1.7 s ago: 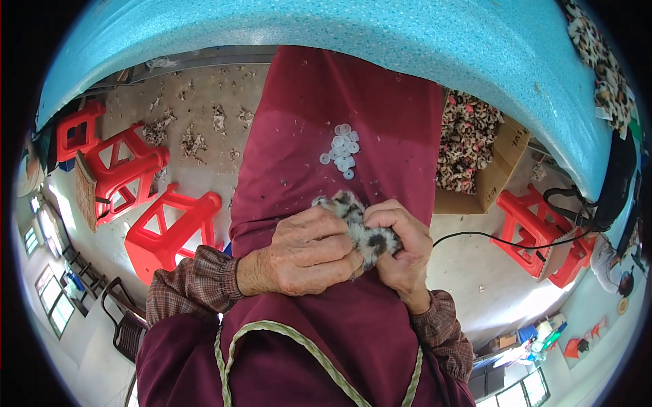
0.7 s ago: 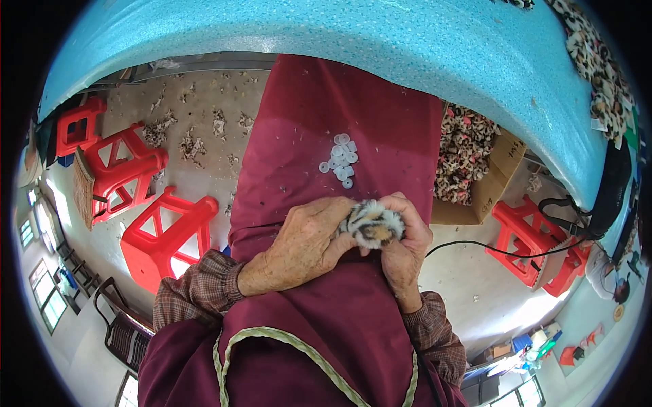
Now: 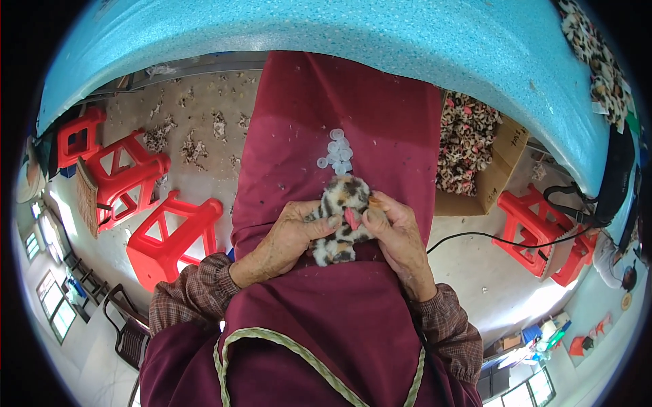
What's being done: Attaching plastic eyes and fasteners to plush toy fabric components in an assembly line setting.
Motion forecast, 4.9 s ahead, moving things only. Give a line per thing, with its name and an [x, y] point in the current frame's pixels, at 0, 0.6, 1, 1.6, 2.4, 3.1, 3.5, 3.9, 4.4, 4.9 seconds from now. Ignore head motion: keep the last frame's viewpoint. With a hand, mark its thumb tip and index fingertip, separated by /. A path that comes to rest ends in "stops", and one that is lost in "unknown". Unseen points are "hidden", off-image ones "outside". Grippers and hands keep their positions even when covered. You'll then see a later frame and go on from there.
leopard-print plush toy piece: [342, 218] [350, 222] [345, 218] [341, 216] [340, 218] [341, 218] [336, 215] [349, 212] [355, 207] [354, 215]
left hand: [338, 217]/[348, 213] [352, 246]/[345, 234] [349, 230]/[345, 201] [340, 201]/[347, 189] [347, 209]/[343, 189] [346, 213]/[341, 191] [341, 207]/[331, 194] [335, 188]/[340, 185] [330, 193]/[320, 169] [342, 199]/[344, 198]
right hand: [357, 215]/[353, 200] [355, 221]/[364, 205] [351, 218]/[357, 201] [375, 212]/[383, 199] [368, 213]/[368, 216] [363, 209]/[366, 202] [354, 214]/[359, 213] [352, 208]/[362, 178] [362, 197]/[367, 187] [362, 206]/[357, 197]

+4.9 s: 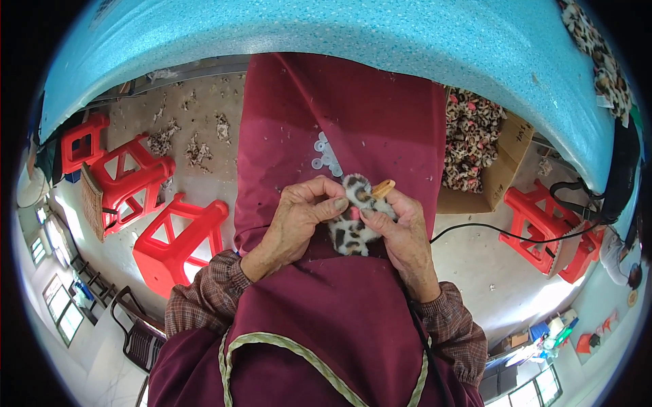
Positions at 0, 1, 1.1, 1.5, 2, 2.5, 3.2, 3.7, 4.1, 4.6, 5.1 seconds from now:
leopard-print plush toy piece: [356, 216] [354, 220] [355, 221] [349, 222] [357, 233] [364, 221] [381, 201] [365, 210] [362, 218] [368, 219] [371, 218]
left hand: [344, 200]/[345, 199] [330, 243]/[329, 229] [328, 245]/[331, 232] [328, 251]/[330, 240] [346, 231]/[353, 217] [355, 210]/[368, 197] [368, 226]/[375, 194] [362, 194]/[374, 188] [356, 181]/[377, 192] [367, 199]/[384, 195] [373, 192]/[390, 199]
right hand: [364, 207]/[359, 198] [395, 235]/[400, 230] [396, 235]/[403, 226] [387, 234]/[389, 234] [389, 225]/[392, 201] [391, 211]/[385, 209] [381, 223]/[388, 206] [404, 192]/[412, 173] [387, 193]/[388, 194] [392, 193]/[397, 201] [393, 186]/[392, 192]

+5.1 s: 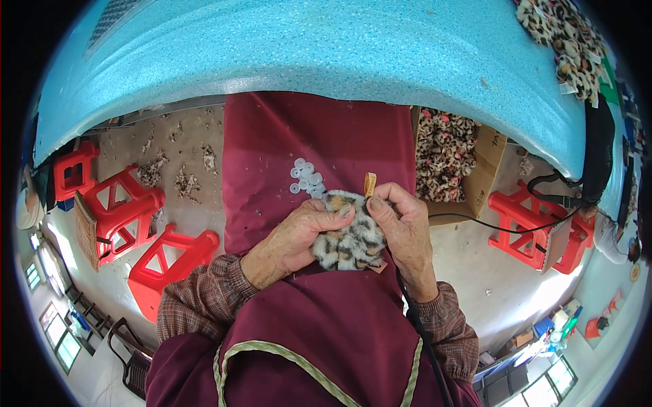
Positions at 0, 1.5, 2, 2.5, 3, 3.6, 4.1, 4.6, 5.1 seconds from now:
leopard-print plush toy piece: [349, 232] [330, 178] [323, 189] [320, 200] [315, 194] [320, 191] [326, 195] [338, 168] [381, 165]
black and white plastic eye: hidden hidden hidden hidden outside hidden hidden [378, 157] [430, 155]
left hand: [349, 208]/[366, 213] [319, 162]/[340, 164] [313, 169]/[335, 167] [314, 179]/[328, 174] [305, 177]/[319, 171] [309, 170]/[327, 167] [319, 173]/[340, 167] [330, 139]/[340, 135] [373, 126]/[387, 128]
right hand: [367, 200]/[367, 207] [408, 205]/[403, 200] [408, 223]/[406, 218] [525, 109]/[520, 105] outside [476, 11]/[477, 5] [473, 80]/[467, 68] [384, 160]/[379, 146] [433, 162]/[432, 142]

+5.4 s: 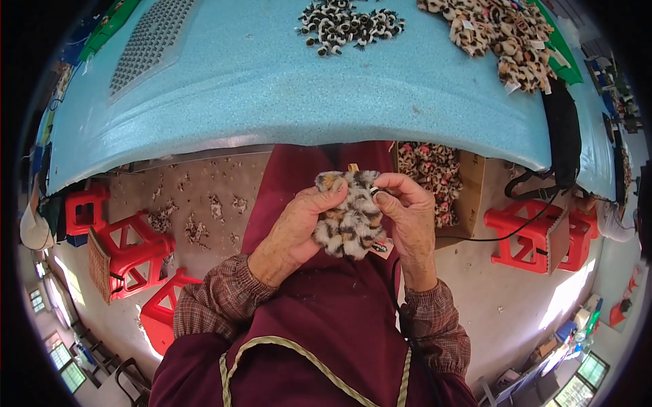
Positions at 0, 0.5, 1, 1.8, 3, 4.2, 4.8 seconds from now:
leopard-print plush toy piece: [348, 214] [354, 215] [353, 221] [348, 209] [349, 230] [312, 290] [317, 303]
black and white plastic eye: [374, 192] [380, 194] [377, 194] [377, 217] [365, 226] hidden hidden
left hand: [340, 181]/[357, 183] [347, 190]/[360, 190] [345, 189]/[362, 191] [344, 191]/[350, 186] [354, 222]/[358, 210] [303, 288]/[303, 281] [308, 302]/[307, 295]
right hand: [374, 194]/[375, 181] [378, 196]/[380, 184] [378, 195]/[378, 185] [378, 220]/[382, 206] [370, 228]/[369, 217] [325, 304]/[324, 296] [323, 224]/[319, 219]

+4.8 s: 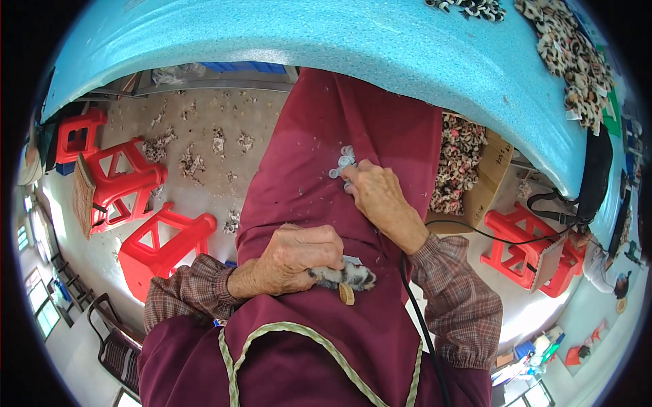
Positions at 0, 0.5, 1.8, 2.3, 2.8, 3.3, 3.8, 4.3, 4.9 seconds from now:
leopard-print plush toy piece: [344, 276] [342, 272] [334, 231] [330, 207] hidden hidden hidden [344, 192] [382, 194]
translucent plastic washer: [348, 186] [340, 217] hidden hidden hidden hidden hidden hidden hidden
left hand: [332, 272]/[335, 265] [323, 271]/[328, 265] [334, 231]/[335, 203] [336, 216]/[334, 208] [341, 220]/[339, 213] [339, 213]/[337, 210] [333, 208]/[334, 206] [340, 196]/[340, 190] [379, 191]/[384, 180]
right hand: [351, 184]/[348, 177] [343, 214]/[340, 205] [346, 215]/[340, 211] [356, 216]/[345, 213] [349, 228]/[344, 215] [345, 221]/[348, 212] [344, 219]/[344, 211] [355, 203]/[349, 195] [398, 179]/[406, 168]

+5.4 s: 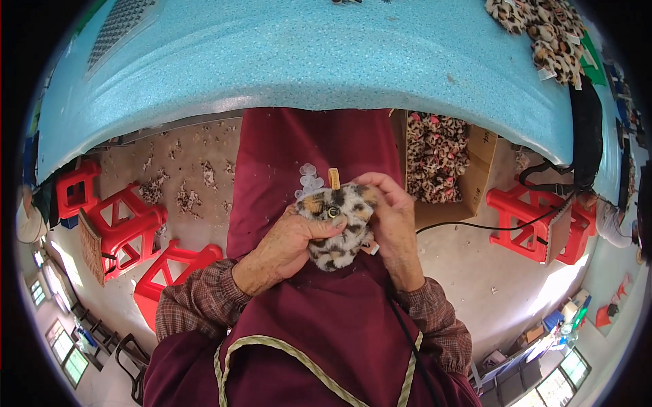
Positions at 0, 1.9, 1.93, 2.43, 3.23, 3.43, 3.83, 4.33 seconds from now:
leopard-print plush toy piece: [337, 225] [312, 206] [313, 205] [313, 207] [321, 190] [321, 192] [318, 191] [314, 190]
black and white plastic eye: [333, 212] [304, 195] [305, 194] [305, 195] [316, 179] [313, 180] [311, 180] [308, 179]
left hand: [342, 220]/[349, 201] [315, 196]/[321, 179] [315, 196]/[321, 179] [314, 199]/[320, 177] [326, 183]/[330, 167] [323, 184]/[327, 168] unknown
right hand: [370, 186]/[360, 181] outside outside [447, 1]/outside [453, 4]/outside [435, 1]/outside outside [437, 1]/outside

